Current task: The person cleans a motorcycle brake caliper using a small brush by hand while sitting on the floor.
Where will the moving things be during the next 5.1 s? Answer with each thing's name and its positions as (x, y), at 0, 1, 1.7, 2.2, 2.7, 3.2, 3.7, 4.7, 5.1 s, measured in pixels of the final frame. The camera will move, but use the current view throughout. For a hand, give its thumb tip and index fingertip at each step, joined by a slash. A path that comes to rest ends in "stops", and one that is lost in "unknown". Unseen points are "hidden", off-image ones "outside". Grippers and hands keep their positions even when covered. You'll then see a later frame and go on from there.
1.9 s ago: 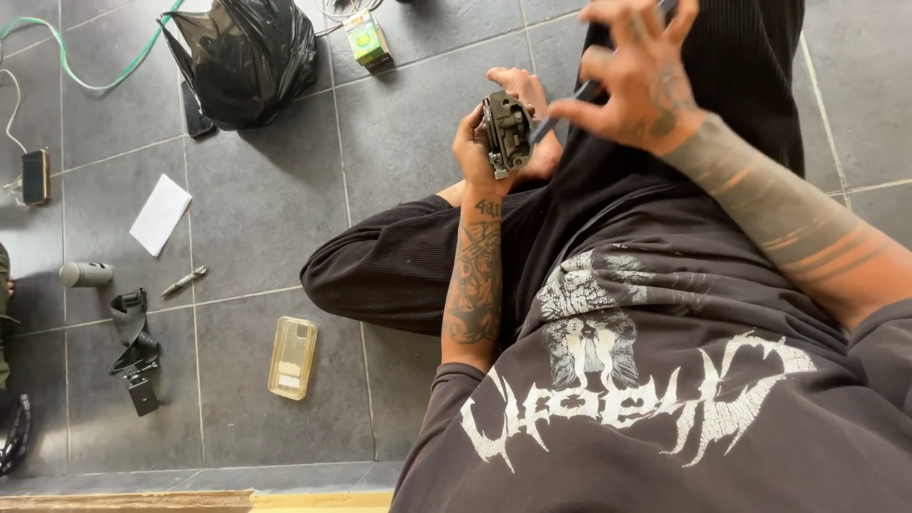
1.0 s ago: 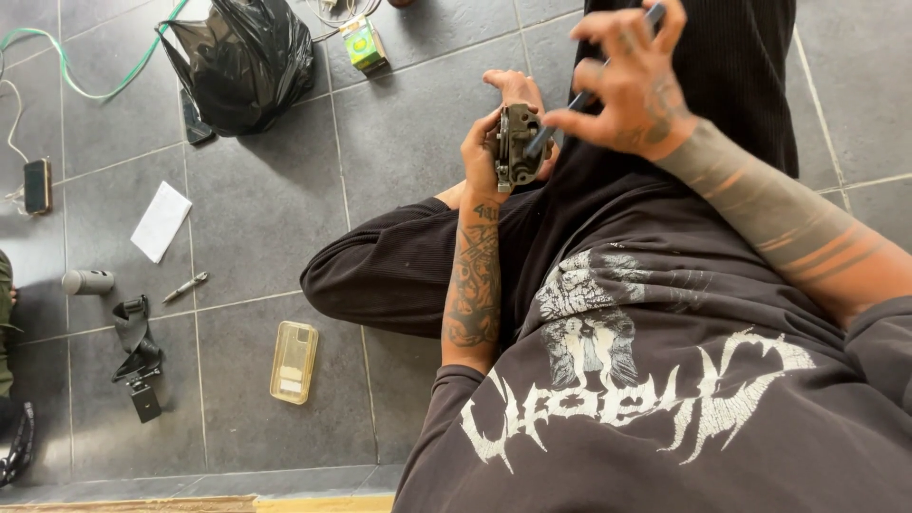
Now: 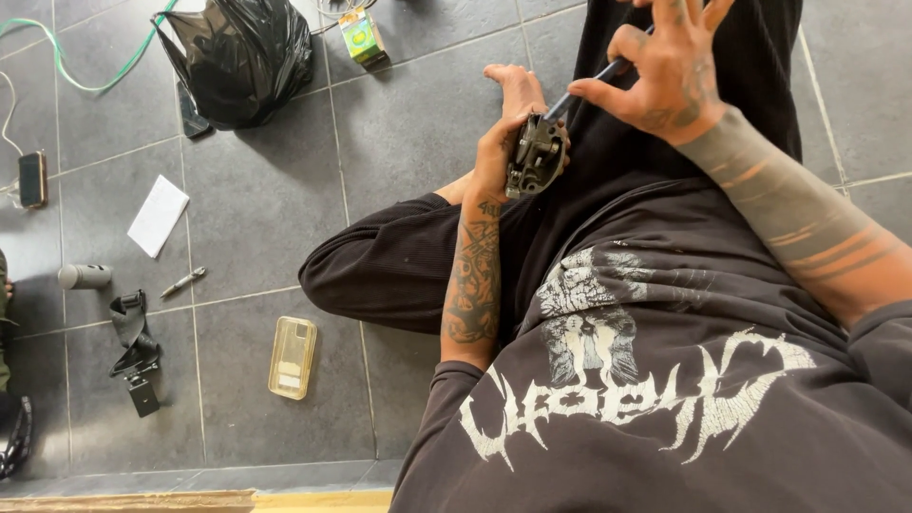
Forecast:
metal brake caliper: (536, 154) (535, 145) (540, 146) (545, 141) (549, 137) (549, 131) (548, 123) (505, 118) (508, 121)
small blue-handled brush: (613, 68) hidden (607, 84) (613, 77) (625, 54) (608, 77) (604, 88) (593, 80) (587, 96)
left hand: (527, 114)/(535, 75) (524, 104)/(532, 95) (520, 104)/(506, 77) (528, 103)/(489, 66) (527, 101)/(479, 66) (521, 99)/(478, 74) (521, 96)/(529, 74) (473, 102)/(507, 89) (478, 99)/(509, 89)

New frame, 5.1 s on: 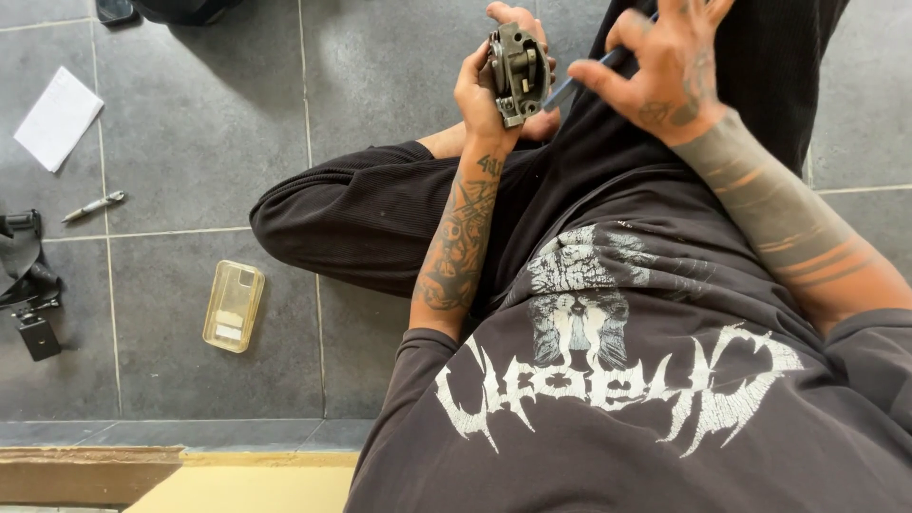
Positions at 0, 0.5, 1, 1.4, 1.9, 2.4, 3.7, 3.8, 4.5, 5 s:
metal brake caliper: (519, 74) (530, 87) (538, 99) (547, 103) (554, 112) (550, 107) (522, 77) (525, 79) (543, 96) (550, 103)
small blue-handled brush: (611, 60) (626, 42) (631, 43) (645, 14) (631, 57) (639, 37) (625, 41) (622, 62) (644, 23) (635, 45)
left hand: (487, 41)/(526, 36) (505, 46)/(547, 44) (524, 48)/(565, 57) (543, 54)/(573, 73) (552, 58)/(522, 24) (547, 54)/(572, 72) (492, 45)/(533, 39) (495, 45)/(538, 37) (527, 50)/(567, 59) (543, 54)/(575, 70)
right hand: (567, 67)/(618, 52) (583, 53)/(630, 41) (587, 52)/(637, 37) (610, 25)/(662, 16) (578, 75)/(631, 49) (587, 55)/(642, 28) (577, 52)/(627, 36) (565, 76)/(617, 58) (606, 32)/(655, 23) (594, 55)/(644, 30)

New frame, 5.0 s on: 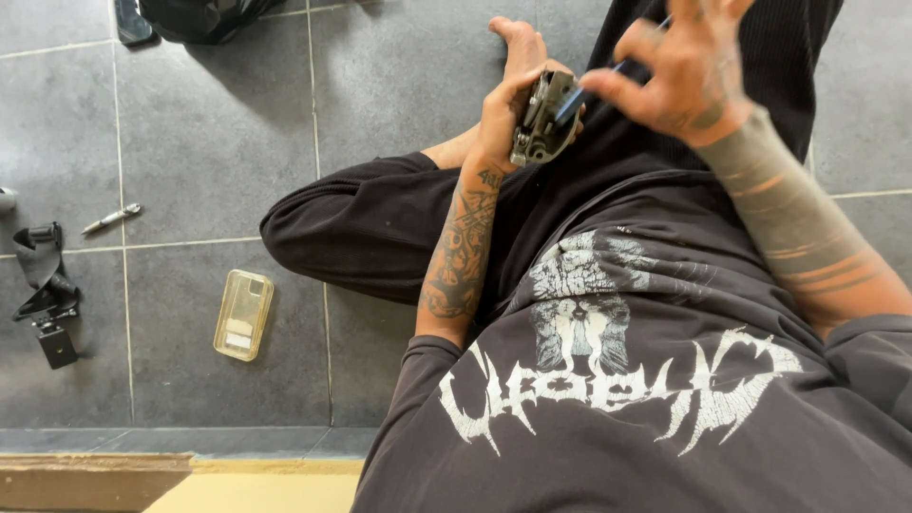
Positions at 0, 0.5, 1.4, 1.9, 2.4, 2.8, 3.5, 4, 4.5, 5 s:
metal brake caliper: (546, 118) (548, 126) (526, 96) (532, 103) (545, 115) (552, 128) (550, 114) (544, 107) (539, 105) (516, 93)
small blue-handled brush: (627, 63) (635, 49) (627, 56) (633, 61) (634, 64) (635, 57) (623, 54) (623, 49) (619, 56) (605, 68)
left hand: (538, 73)/(569, 88) (546, 77)/(573, 96) (501, 61)/(538, 56) (511, 64)/(553, 64) (534, 68)/(572, 80) (549, 78)/(575, 96) (543, 71)/(550, 57) (522, 68)/(546, 76) (512, 68)/(538, 46) (483, 62)/(511, 50)
right hand: (587, 73)/(635, 49) (585, 67)/(633, 46) (571, 70)/(619, 62) (572, 79)/(620, 68) (582, 72)/(631, 63) (583, 69)/(632, 59) (561, 84)/(607, 72) (554, 78)/(599, 75) (554, 78)/(594, 77) (546, 86)/(586, 82)

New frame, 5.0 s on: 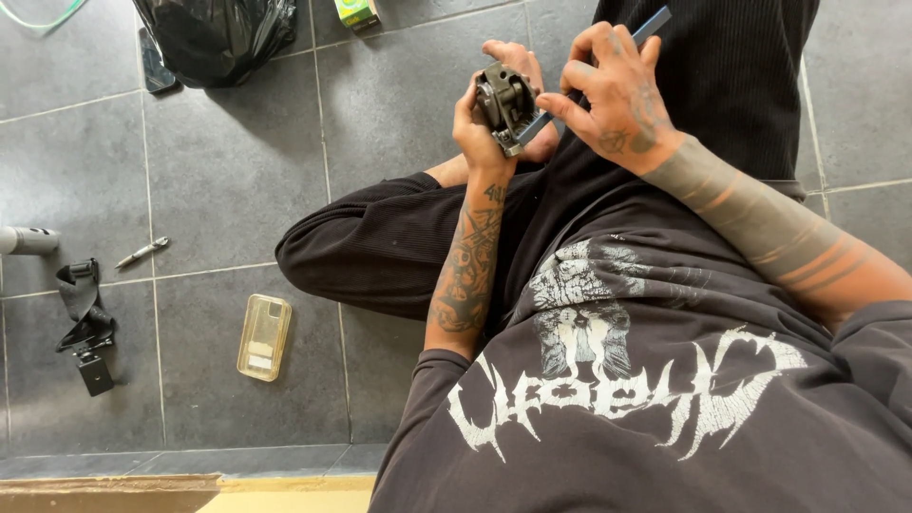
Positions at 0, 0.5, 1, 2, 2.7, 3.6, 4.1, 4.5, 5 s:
metal brake caliper: (507, 107) (509, 107) (523, 119) (542, 133) (541, 130) (397, 204) (285, 299) (299, 286) (313, 280)
small blue-handled brush: (591, 77) (616, 54) (617, 58) (622, 52) (624, 42) (504, 46) (448, 48) (448, 108) (454, 73)
left hand: (474, 80)/(499, 67) (477, 81)/(515, 69) (495, 81)/(538, 76) (531, 85)/(562, 95) (528, 85)/(561, 97) (365, 172)/(397, 167) (260, 292)/(275, 275) (270, 280)/(285, 265) (281, 273)/(301, 254)
right hand: (535, 99)/(575, 92) (563, 66)/(606, 63) (563, 77)/(604, 66) (580, 54)/(625, 48) (587, 41)/(626, 50) unknown

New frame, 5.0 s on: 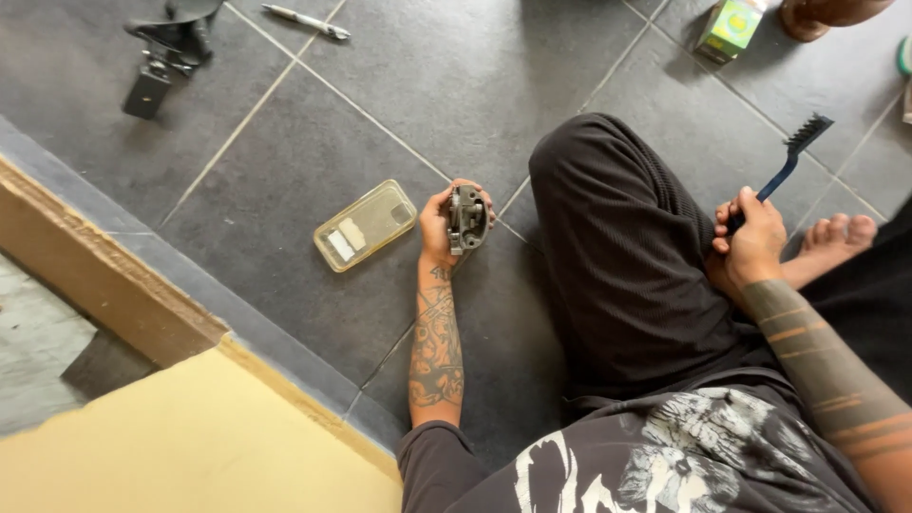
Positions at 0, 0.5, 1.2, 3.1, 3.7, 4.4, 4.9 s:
metal brake caliper: (467, 219) (465, 225) (458, 219) (803, 225) (878, 179) (871, 185) (847, 185)
small blue-handled brush: (770, 187) (711, 185) (735, 213) hidden outside outside outside
left hand: (448, 188)/(478, 188) (446, 191)/(476, 193) (440, 187)/(470, 189) (804, 182)/(832, 190) (887, 134)/(909, 160) (879, 146)/(902, 172) (855, 149)/(862, 168)
right hand: (747, 186)/(737, 209) (707, 181)/(704, 199) (736, 213)/(734, 226) outside outside outside (901, 205)/outside

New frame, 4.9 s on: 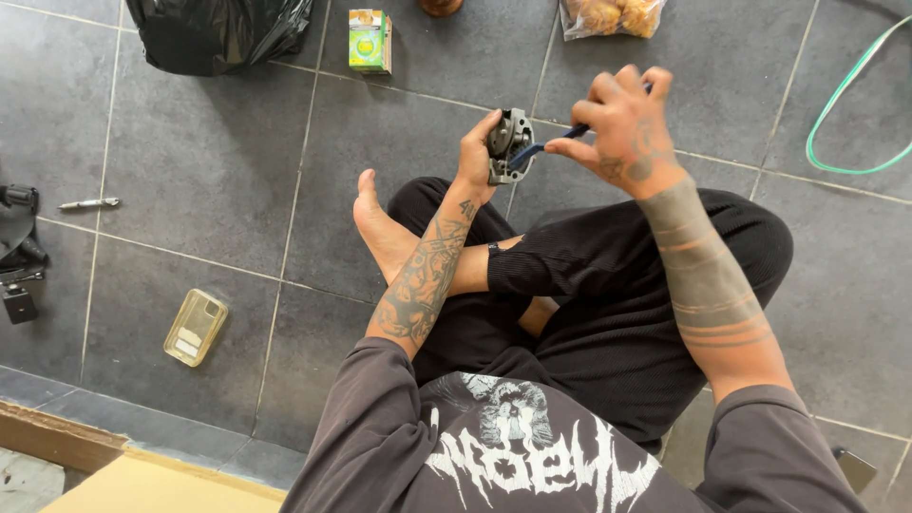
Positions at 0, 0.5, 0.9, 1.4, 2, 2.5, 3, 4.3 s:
small blue-handled brush: (579, 130) (602, 103) (583, 121) (600, 101) (580, 116) (577, 118) (578, 111) (587, 102)
left hand: (497, 111)/(513, 125) (494, 110)/(512, 126) (496, 108)/(518, 122) (488, 103)/(517, 122) (488, 102)/(521, 117) (491, 101)/(523, 118) (488, 103)/(522, 120) (490, 100)/(532, 127)
right hand: (544, 153)/(583, 127) (571, 114)/(610, 103) (550, 140)/(581, 125) (570, 107)/(602, 101) (551, 123)/(583, 119) (546, 127)/(578, 122) (551, 115)/(580, 115) (561, 105)/(587, 106)

